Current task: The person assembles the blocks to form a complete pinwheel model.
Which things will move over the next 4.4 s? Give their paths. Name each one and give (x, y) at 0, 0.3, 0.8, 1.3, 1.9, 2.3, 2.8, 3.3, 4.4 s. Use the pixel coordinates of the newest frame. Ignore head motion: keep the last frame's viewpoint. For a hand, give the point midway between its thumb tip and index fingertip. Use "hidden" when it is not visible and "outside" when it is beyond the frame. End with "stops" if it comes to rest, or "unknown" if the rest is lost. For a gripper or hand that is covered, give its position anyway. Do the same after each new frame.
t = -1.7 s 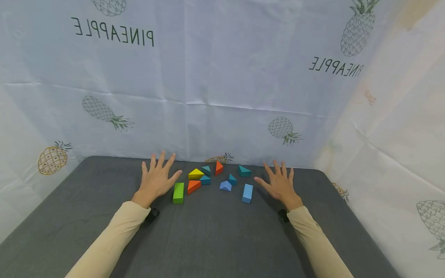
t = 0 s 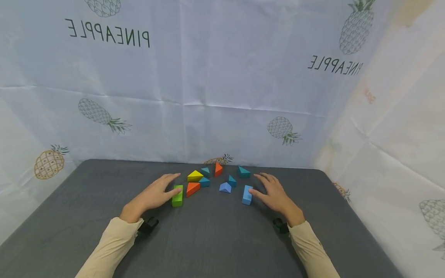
lime green rectangular block: (178, 195) (178, 195) (178, 195) (177, 195) (179, 194) (182, 194) (186, 195) (194, 201) (197, 209)
light blue rectangular block: (248, 195) (248, 195) (248, 194) (247, 196) (244, 199) (240, 203) (235, 207) (232, 210) (229, 215)
left hand: (178, 184) (179, 190) (178, 198) (177, 197) (179, 196) (182, 196) (186, 198) (194, 204) (196, 211)
right hand: (253, 184) (249, 188) (246, 195) (246, 197) (242, 202) (238, 205) (234, 207) (229, 209) (228, 213)

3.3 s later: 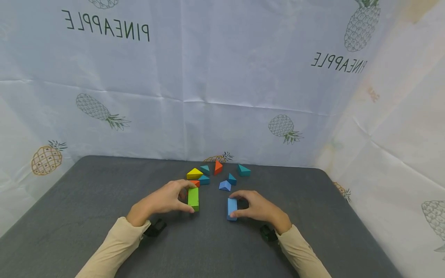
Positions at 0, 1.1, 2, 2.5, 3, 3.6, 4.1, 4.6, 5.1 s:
lime green rectangular block: (193, 199) (197, 208) (204, 207) (208, 207) (210, 206) (214, 209) (216, 212) stops
light blue rectangular block: (232, 209) (229, 214) (224, 219) (218, 225) (216, 228) (215, 232) (217, 236) stops
left hand: (194, 202) (195, 210) (200, 207) (204, 207) (207, 208) (211, 212) (213, 215) (213, 218) (214, 226)
right hand: (229, 208) (228, 211) (224, 216) (218, 222) (217, 225) (217, 228) stops

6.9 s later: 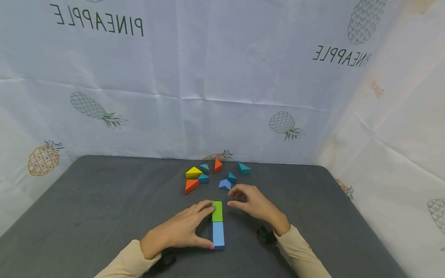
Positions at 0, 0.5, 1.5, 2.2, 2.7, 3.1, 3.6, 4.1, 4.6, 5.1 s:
small blue-teal triangular block: (232, 178) (232, 178) (231, 177) (237, 183) (236, 188) (234, 191) (228, 194) (220, 195) (217, 196) (215, 198)
right hand: (227, 202) (229, 190) (227, 180) (232, 185) (233, 191) (229, 194) (224, 196) (220, 195) (218, 199) (217, 199)

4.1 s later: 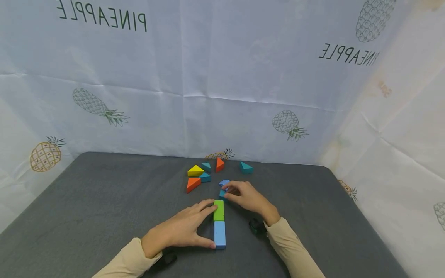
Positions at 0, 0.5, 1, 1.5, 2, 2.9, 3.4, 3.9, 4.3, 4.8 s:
right hand: (222, 195) (220, 198) (219, 199) (219, 200) (218, 201) (218, 210) (218, 210) (215, 211) (215, 202) (215, 198)

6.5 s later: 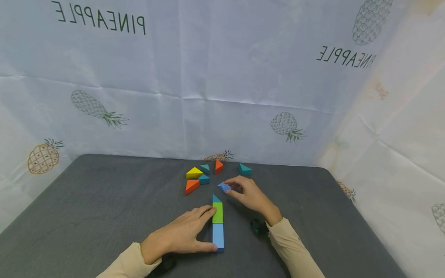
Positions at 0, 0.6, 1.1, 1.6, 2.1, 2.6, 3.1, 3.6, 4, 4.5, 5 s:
teal triangular block: (245, 170) (245, 170) (245, 170) (245, 170) (245, 169) (245, 169) (245, 169) (243, 171) (241, 174) (238, 177) (235, 181)
right hand: (225, 190) (236, 179) (239, 175) (240, 172) (240, 171) (241, 171) (241, 171) (241, 173) (239, 175) (237, 179) (235, 182)

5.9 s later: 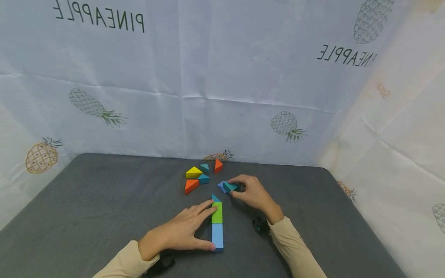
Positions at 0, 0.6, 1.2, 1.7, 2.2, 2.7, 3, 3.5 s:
teal triangular block: (230, 188) (226, 191) (224, 194) (222, 194) (219, 196) stops
right hand: (229, 189) (224, 194) (223, 197) (221, 198) (220, 198) (219, 199) stops

